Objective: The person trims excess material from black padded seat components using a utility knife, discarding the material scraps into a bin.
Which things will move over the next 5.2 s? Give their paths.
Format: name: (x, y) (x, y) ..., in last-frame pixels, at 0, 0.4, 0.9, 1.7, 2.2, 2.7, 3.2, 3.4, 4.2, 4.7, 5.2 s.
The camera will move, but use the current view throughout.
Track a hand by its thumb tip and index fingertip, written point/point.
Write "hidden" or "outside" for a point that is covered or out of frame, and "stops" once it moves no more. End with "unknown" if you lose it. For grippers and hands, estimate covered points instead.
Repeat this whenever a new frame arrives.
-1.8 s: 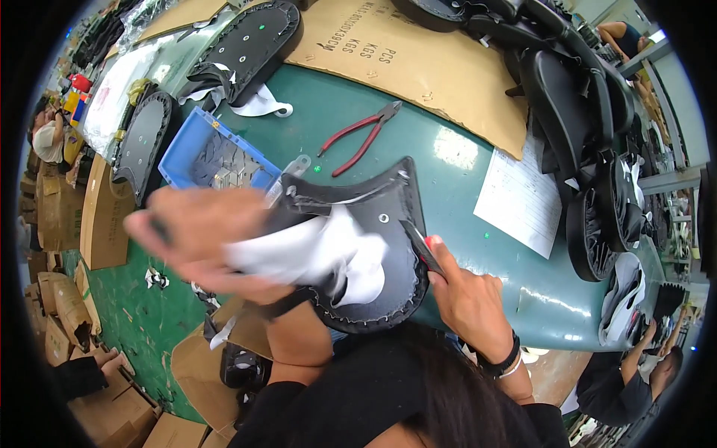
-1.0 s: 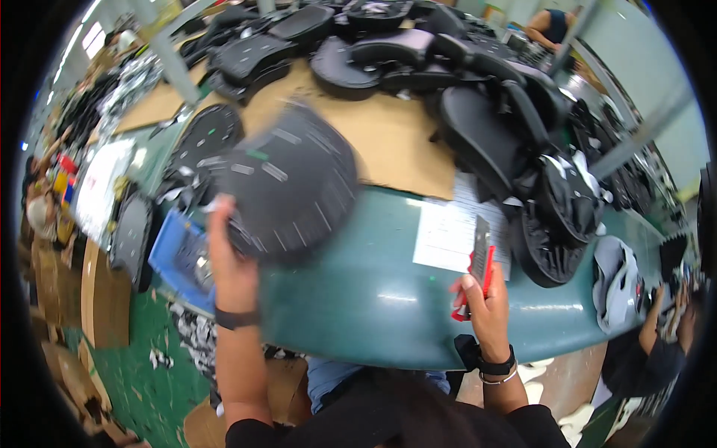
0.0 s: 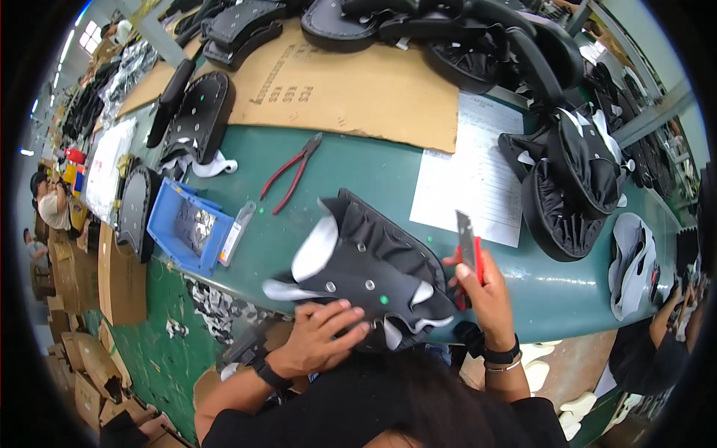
red utility knife: (468, 258) (438, 270) (453, 312) (451, 328) (441, 347) (421, 269) (430, 309) (413, 262) (417, 290) (429, 291) (429, 292)
black padded seat with white lining: (370, 274) (367, 296) (370, 287) (360, 274) (347, 287) (345, 307) (332, 291) (309, 284) (334, 285) (321, 275) (324, 273)
left hand: (352, 343)/(360, 332) (380, 304)/(387, 283) (379, 309)/(386, 288) (373, 278)/(360, 281) (351, 227)/(334, 243) (372, 278)/(369, 262) (334, 208)/(325, 228) (300, 227)/(295, 239) (372, 296)/(354, 288) (386, 294)/(362, 281) (393, 299)/(380, 285)
right hand: (460, 265)/(456, 255) (443, 288)/(438, 252) (473, 331)/(444, 301) (459, 352)/(455, 313) (443, 368)/(445, 333) (443, 281)/(425, 251) (439, 328)/(433, 294) (429, 280)/(415, 248) (423, 309)/(416, 275) (442, 305)/(424, 276) (441, 307)/(425, 274)

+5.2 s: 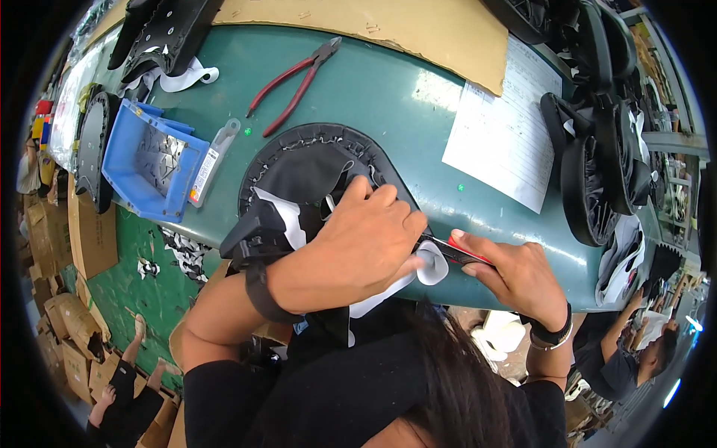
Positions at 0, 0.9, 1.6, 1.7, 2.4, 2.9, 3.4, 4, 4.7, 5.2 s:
red utility knife: (457, 252) (450, 221) (431, 247) (434, 233) (447, 249) (436, 261) (435, 257) (433, 251) (460, 202) (485, 257)
black padded seat with white lining: (330, 218) (310, 207) (319, 195) (325, 188) (320, 202) (329, 257) (343, 261) (340, 263) (338, 255) (385, 222)
black and white fabric scrap: hidden hidden hidden hidden hidden (212, 253) (317, 278) (292, 303) (179, 283) hidden
left hand: (418, 258)/(405, 240) (424, 200)/(399, 197) (420, 115)/(418, 100) (378, 197)/(363, 182) (350, 185)/(322, 179) (82, 170)/(115, 192) (382, 243)/(340, 241) (391, 280)/(342, 264) (190, 298)/(184, 290) (436, 226)/(403, 196)
right hand: (468, 271)/(456, 230) (448, 241)/(458, 200) (431, 269)/(422, 226) (442, 257)/(431, 214) (453, 271)/(453, 231) (435, 291)/(441, 249) (425, 282)/(443, 239) (435, 278)/(448, 235) (446, 213)/(458, 194) (471, 269)/(477, 253)

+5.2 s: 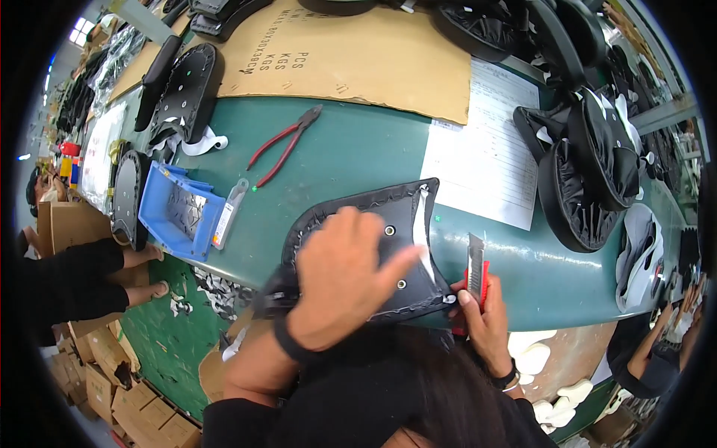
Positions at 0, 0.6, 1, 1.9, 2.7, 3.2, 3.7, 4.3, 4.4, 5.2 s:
red utility knife: (475, 280) (468, 258) (481, 251) (439, 259) (462, 262) (430, 252) (478, 263) (449, 285) (449, 297) (499, 252)
black padded seat with white lining: (370, 255) (368, 248) (368, 247) (361, 244) (366, 242) (357, 246) (361, 245) (351, 249) (349, 249) (167, 58)
left hand: (409, 255)/(376, 232) (413, 215)/(405, 212) (434, 228)/(409, 210) (406, 214)/(403, 212) (404, 232)/(400, 225) (397, 233)/(394, 232) (414, 245)/(399, 237) (401, 248)/(391, 247) (400, 245)/(388, 245) (194, 124)/(221, 111)
right hand: (460, 293)/(468, 277) (464, 273)/(476, 244) (475, 259)/(491, 228) (439, 279)/(443, 240) (464, 275)/(476, 241) (438, 277)/(439, 234) (477, 275)/(488, 241) (453, 298)/(440, 265) (456, 306)/(441, 275) (488, 259)/(497, 244)

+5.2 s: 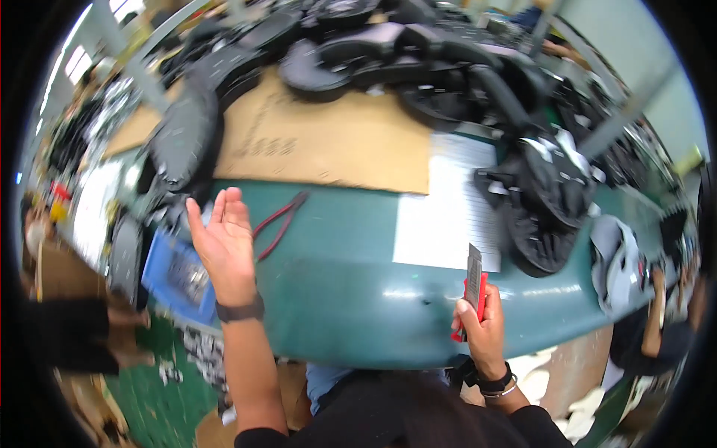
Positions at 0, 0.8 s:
red utility knife: (473, 293) (515, 290)
black padded seat with white lining: (186, 134) (224, 101)
black padded seat with loose fabric edges: (557, 179) (443, 244)
left hand: (207, 198)/(229, 189) (394, 275)/(370, 240)
right hand: (464, 300)/(471, 287) (500, 294)/(501, 281)

